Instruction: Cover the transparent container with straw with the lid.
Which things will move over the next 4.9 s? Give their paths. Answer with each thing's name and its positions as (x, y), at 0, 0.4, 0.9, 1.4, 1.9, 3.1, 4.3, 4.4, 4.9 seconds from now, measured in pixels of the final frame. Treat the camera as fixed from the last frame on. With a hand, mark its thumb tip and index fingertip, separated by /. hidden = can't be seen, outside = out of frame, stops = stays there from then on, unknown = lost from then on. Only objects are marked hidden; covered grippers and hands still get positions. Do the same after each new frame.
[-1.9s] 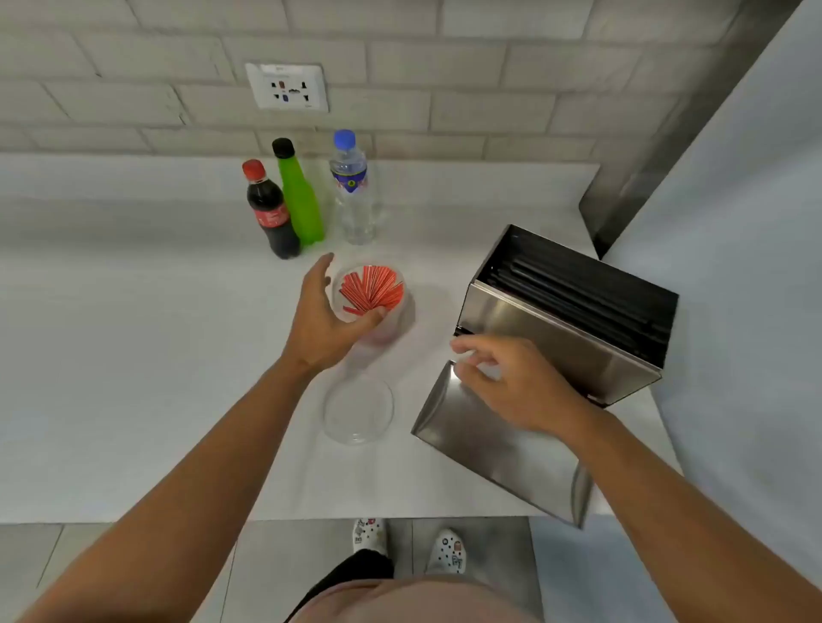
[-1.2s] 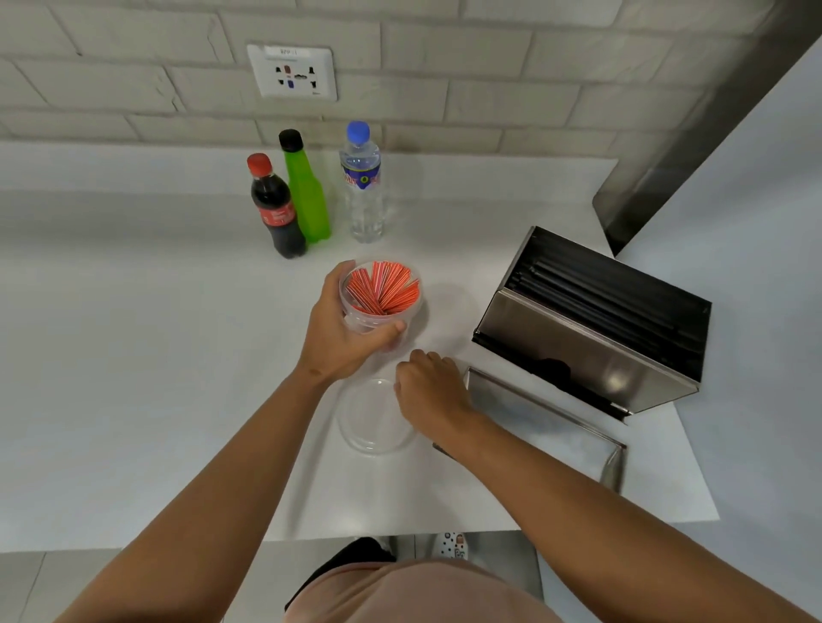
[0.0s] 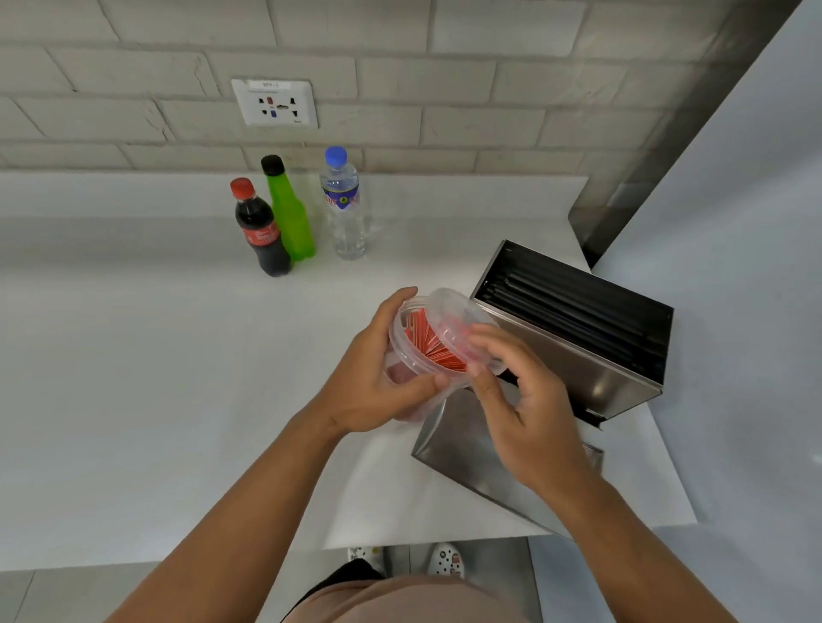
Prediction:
transparent container with red straws: (424, 357) (459, 400) (458, 395) (464, 385) (452, 367) (438, 358) (427, 354) stops
round clear plastic lid: (464, 329) (481, 362) (479, 350) (487, 339) (483, 327) (487, 339) (478, 345) (475, 340) (470, 326)
left hand: (448, 374)/(422, 291) (473, 374)/(454, 307) (446, 337)/(454, 306) (437, 325)/(448, 296) (424, 322)/(452, 329) (410, 331)/(414, 326) (395, 305)/(419, 319) (391, 301)/(417, 315) (390, 312)/(415, 328)
right hand: (473, 364)/(469, 332) (484, 407)/(488, 356) (487, 387)/(485, 341) (500, 372)/(494, 337) (489, 354)/(484, 327) (475, 333)/(477, 292) (439, 374)/(448, 280) (442, 349)/(450, 273) (439, 327)/(444, 275)

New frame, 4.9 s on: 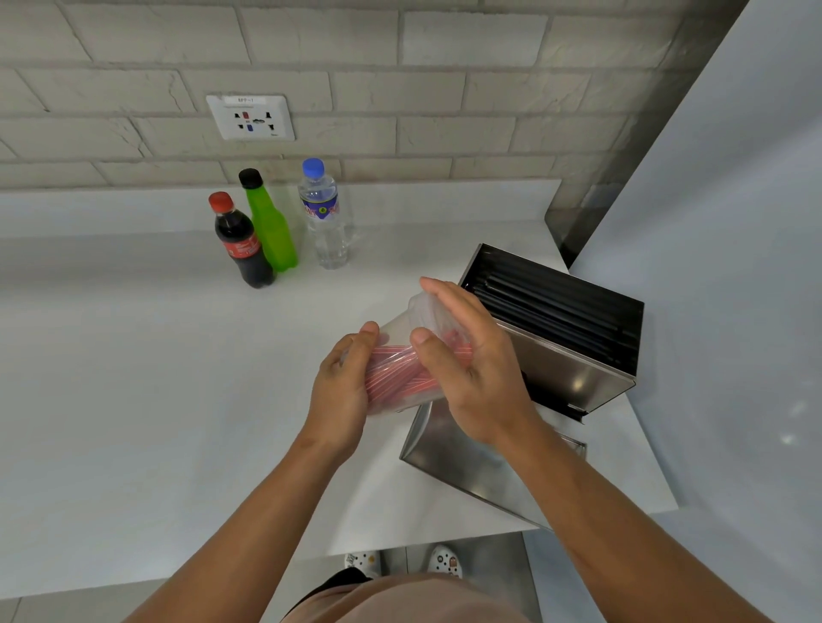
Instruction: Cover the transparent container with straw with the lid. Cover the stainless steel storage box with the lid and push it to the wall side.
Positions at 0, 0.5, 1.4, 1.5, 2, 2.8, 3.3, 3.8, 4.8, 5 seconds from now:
transparent container with red straws: (408, 360) (423, 355) (402, 350) (390, 352) (349, 353) (342, 337) stops
round clear plastic lid: (444, 328) (438, 318) (402, 338) (390, 339) (348, 338) (337, 334) stops
stainless steel lid: (478, 462) (478, 462) (478, 462) (478, 462) (478, 462) (478, 462) (508, 458) (522, 421) (578, 327) (581, 309)
left hand: (369, 318)/(395, 332) (366, 320)/(393, 313) (362, 323)/(382, 299) (350, 321)/(373, 303) (312, 327)/(335, 317) (437, 375)/(444, 366) (457, 411)/(448, 392) (462, 397)/(455, 337) (486, 277)/(470, 280) (502, 266)/(476, 291)
right hand: (416, 330)/(420, 280) (441, 344)/(456, 282) (428, 338)/(433, 305) (422, 341)/(419, 314) (374, 339)/(373, 353) (559, 411)/(549, 408) (576, 458)/(579, 456) (566, 462)/(567, 481) (669, 344)/(671, 331) (669, 320)/(657, 344)

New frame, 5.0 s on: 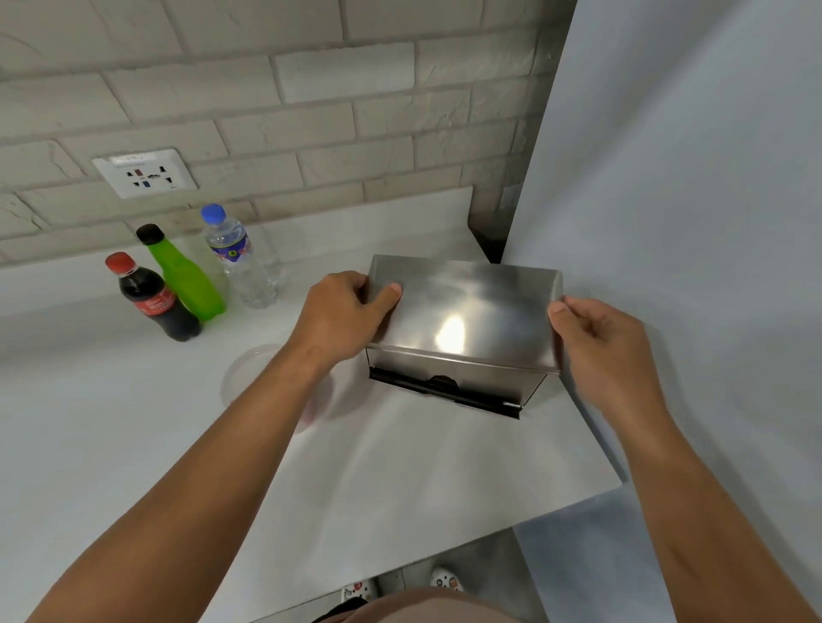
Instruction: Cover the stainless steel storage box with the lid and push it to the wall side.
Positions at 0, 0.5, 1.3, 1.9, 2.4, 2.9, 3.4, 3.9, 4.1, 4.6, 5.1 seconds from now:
stainless steel lid: (465, 312) (462, 296) (471, 290) (466, 290) (471, 290) (469, 297) (469, 308) (467, 310) (468, 312) (465, 314) (463, 308)
left hand: (397, 282)/(378, 310) (409, 262)/(380, 290) (412, 261)/(400, 286) (416, 270)/(399, 287) (457, 323)/(436, 255) (454, 332)/(434, 262) (455, 349)/(430, 272) (467, 360)/(472, 301) (465, 359)/(471, 304) (462, 356)/(473, 308) (381, 294)/(384, 277)
right hand: (556, 307)/(554, 331) (523, 295)/(538, 327) (537, 293)/(532, 308) (495, 327)/(507, 265) (498, 334)/(511, 268) (498, 341)/(511, 278) (499, 358)/(515, 295) (504, 364)/(511, 304) (504, 364)/(510, 306) (504, 362)/(507, 321) (438, 317)/(439, 289)

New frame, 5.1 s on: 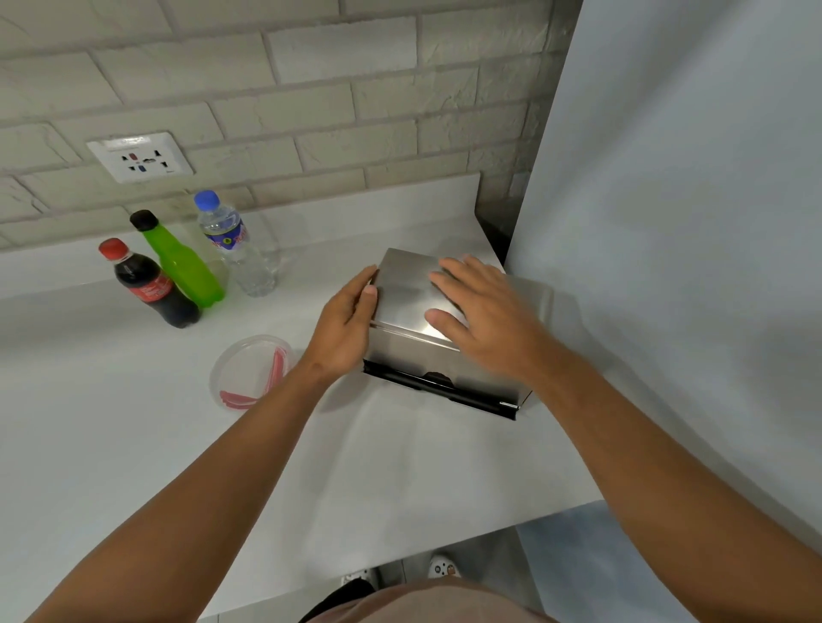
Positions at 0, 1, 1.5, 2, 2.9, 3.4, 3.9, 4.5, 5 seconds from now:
stainless steel lid: (457, 304) (449, 302) (459, 306) (438, 308) (433, 276) (420, 216) (419, 191) stops
stainless steel storage box: (447, 362) (447, 362) (448, 365) (447, 370) (438, 337) (428, 272) (425, 244) stops
left hand: (373, 288)/(378, 269) (401, 282)/(404, 255) (405, 286)/(398, 255) (396, 320)/(375, 285) (396, 289)/(373, 257) (387, 225)/(367, 207) (387, 197)/(369, 185) (390, 196)/(370, 181) (350, 249)/(345, 236)
right hand: (429, 313)/(434, 283) (475, 297)/(499, 267) (485, 331)/(536, 286) (472, 329)/(502, 264) (445, 305)/(471, 250) (433, 234)/(460, 193) (428, 209)/(452, 167) (427, 209)/(449, 166) (427, 255)/(426, 231)

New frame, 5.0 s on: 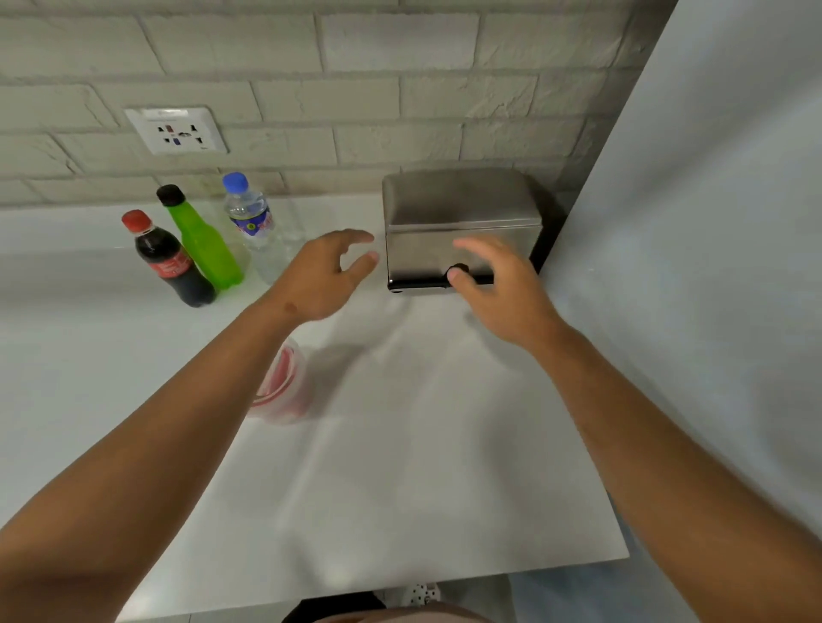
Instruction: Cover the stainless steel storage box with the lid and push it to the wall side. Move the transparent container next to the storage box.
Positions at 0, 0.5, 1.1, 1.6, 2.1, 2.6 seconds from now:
transparent container with red straws: (279, 385) (279, 385) (273, 374) (292, 365) (323, 326) (338, 270)
round clear plastic lid: (274, 372) (274, 372) (248, 364) (267, 356) (304, 315) (325, 249)
left hand: (374, 254)/(371, 239) (255, 355)/(259, 318) (227, 395)/(240, 332) (239, 376)/(253, 325) (275, 323)/(282, 294) (300, 255)/(302, 233)
right hand: (455, 272)/(457, 245) (332, 386)/(341, 342) (251, 404)/(279, 348) (258, 395)/(297, 350) (299, 349)/(322, 319) (318, 276)/(335, 257)

